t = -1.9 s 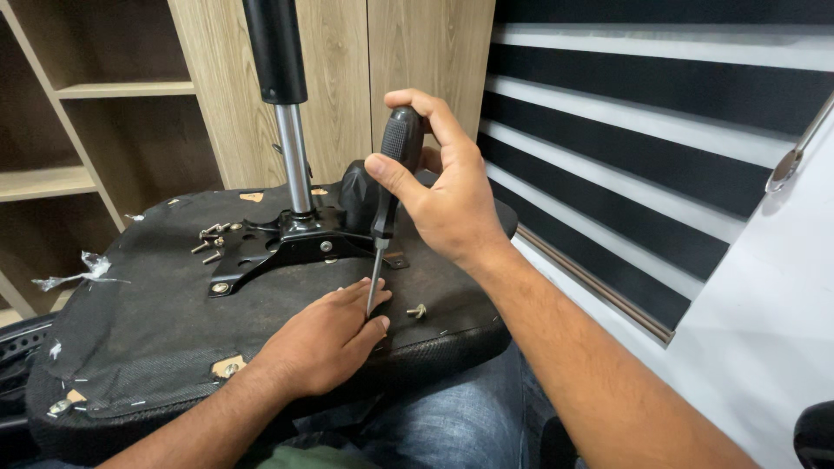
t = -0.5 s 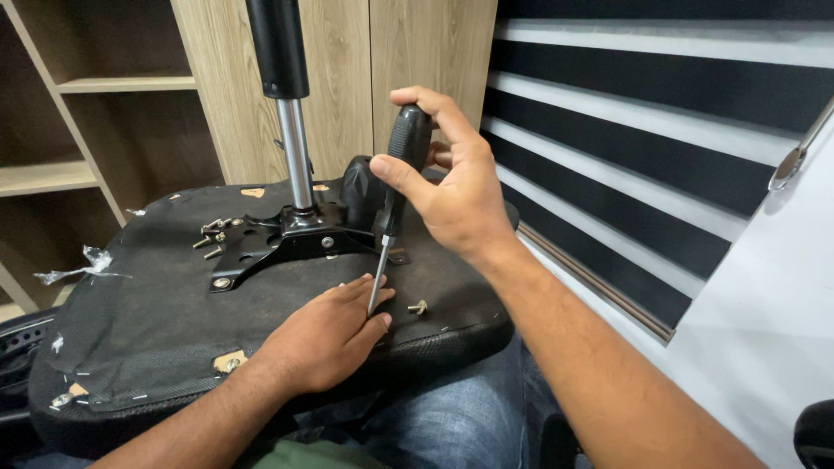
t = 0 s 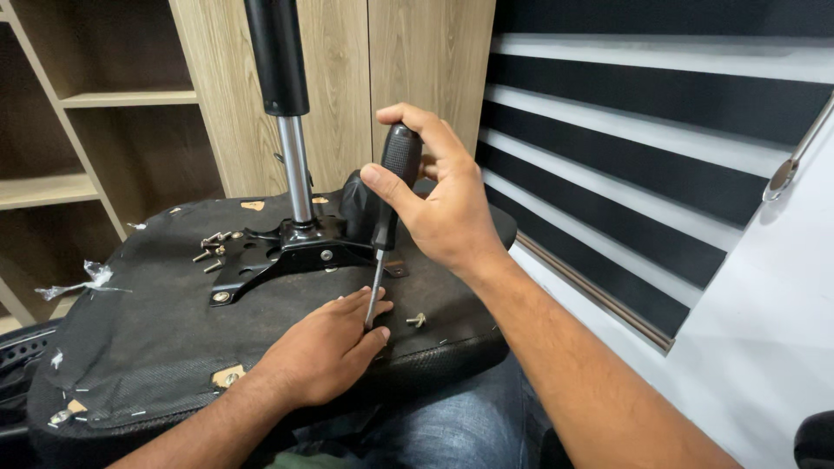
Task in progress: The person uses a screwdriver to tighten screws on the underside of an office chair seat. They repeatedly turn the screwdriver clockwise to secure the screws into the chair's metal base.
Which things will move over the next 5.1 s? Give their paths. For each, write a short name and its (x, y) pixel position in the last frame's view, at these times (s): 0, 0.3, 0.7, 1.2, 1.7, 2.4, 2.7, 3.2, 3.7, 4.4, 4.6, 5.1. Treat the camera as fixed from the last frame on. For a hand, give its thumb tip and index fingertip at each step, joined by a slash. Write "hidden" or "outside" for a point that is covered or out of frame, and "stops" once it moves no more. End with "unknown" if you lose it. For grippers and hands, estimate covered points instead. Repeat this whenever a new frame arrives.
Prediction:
right hand: (364, 171)/(377, 115) (379, 172)/(375, 117) (393, 165)/(385, 109) (388, 167)/(385, 109) (384, 175)/(379, 111) (368, 155)/(369, 113) (377, 159)/(374, 116) (378, 161)/(375, 118) (378, 166)/(384, 126) (384, 166)/(377, 103) (365, 172)/(368, 117) (365, 172)/(368, 117)

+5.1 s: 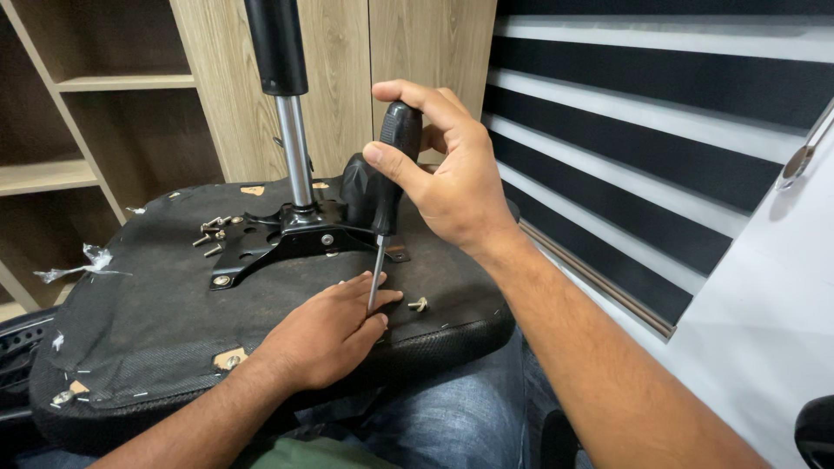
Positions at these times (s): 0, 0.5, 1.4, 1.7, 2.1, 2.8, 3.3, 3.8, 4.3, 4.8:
right hand: (368, 152)/(372, 95) (371, 152)/(373, 107) (372, 144)/(377, 100) (396, 142)/(386, 90) (382, 142)/(373, 91) (364, 148)/(367, 98) (366, 149)/(368, 102) (373, 143)/(367, 93) (382, 139)/(370, 91) (381, 147)/(371, 102)

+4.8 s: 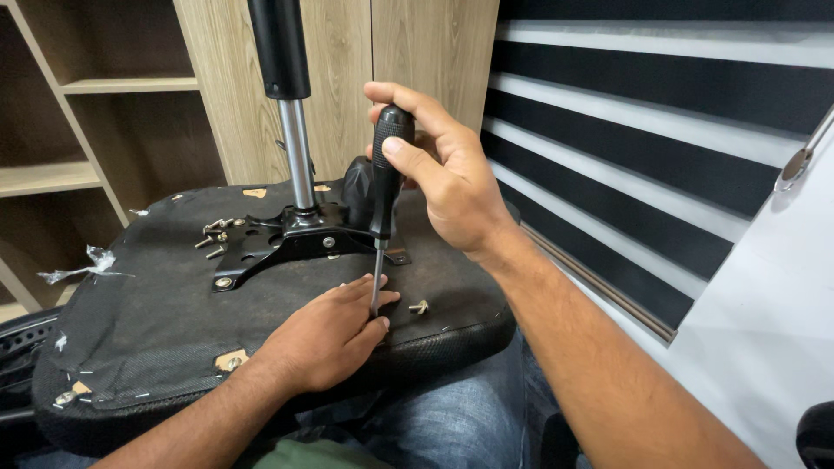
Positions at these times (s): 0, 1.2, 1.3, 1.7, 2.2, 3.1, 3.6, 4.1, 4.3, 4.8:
right hand: (383, 149)/(374, 104) (365, 136)/(358, 100) (386, 143)/(369, 97) (381, 138)/(367, 93) (396, 142)/(376, 94) (396, 141)/(376, 96) (398, 141)/(375, 102) (391, 139)/(369, 93) (375, 144)/(368, 109) (376, 148)/(379, 109)

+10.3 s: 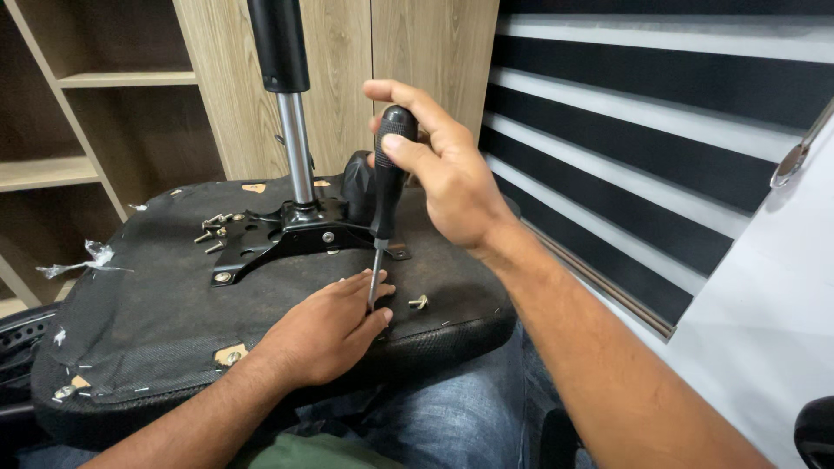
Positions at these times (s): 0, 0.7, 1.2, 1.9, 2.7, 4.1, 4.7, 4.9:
right hand: (384, 141)/(364, 91) (371, 157)/(372, 118) (363, 163)/(363, 112) (365, 152)/(350, 93) (379, 147)/(359, 97) (369, 162)/(356, 98) (366, 155)/(363, 111) (384, 152)/(369, 98)

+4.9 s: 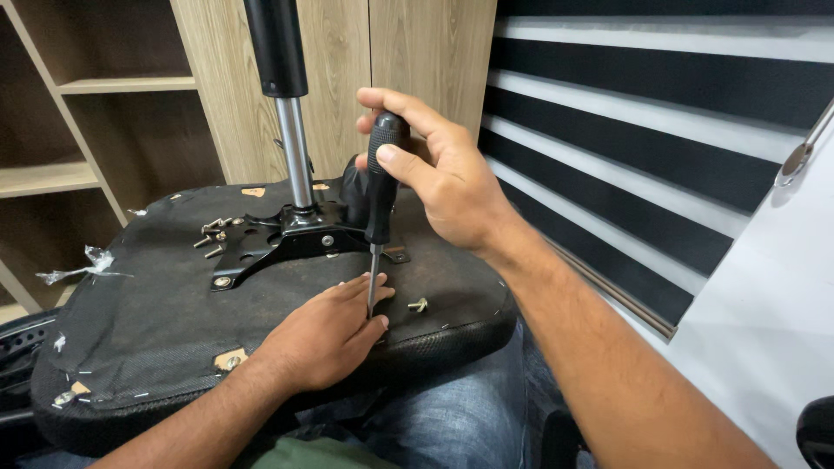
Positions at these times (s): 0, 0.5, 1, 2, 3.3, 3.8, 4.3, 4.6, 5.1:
right hand: (381, 154)/(366, 100) (371, 157)/(359, 108) (361, 172)/(363, 124) (386, 145)/(367, 101) (362, 150)/(355, 109) (378, 141)/(353, 105) (382, 133)/(357, 108) (383, 141)/(372, 123) (374, 150)/(361, 118)

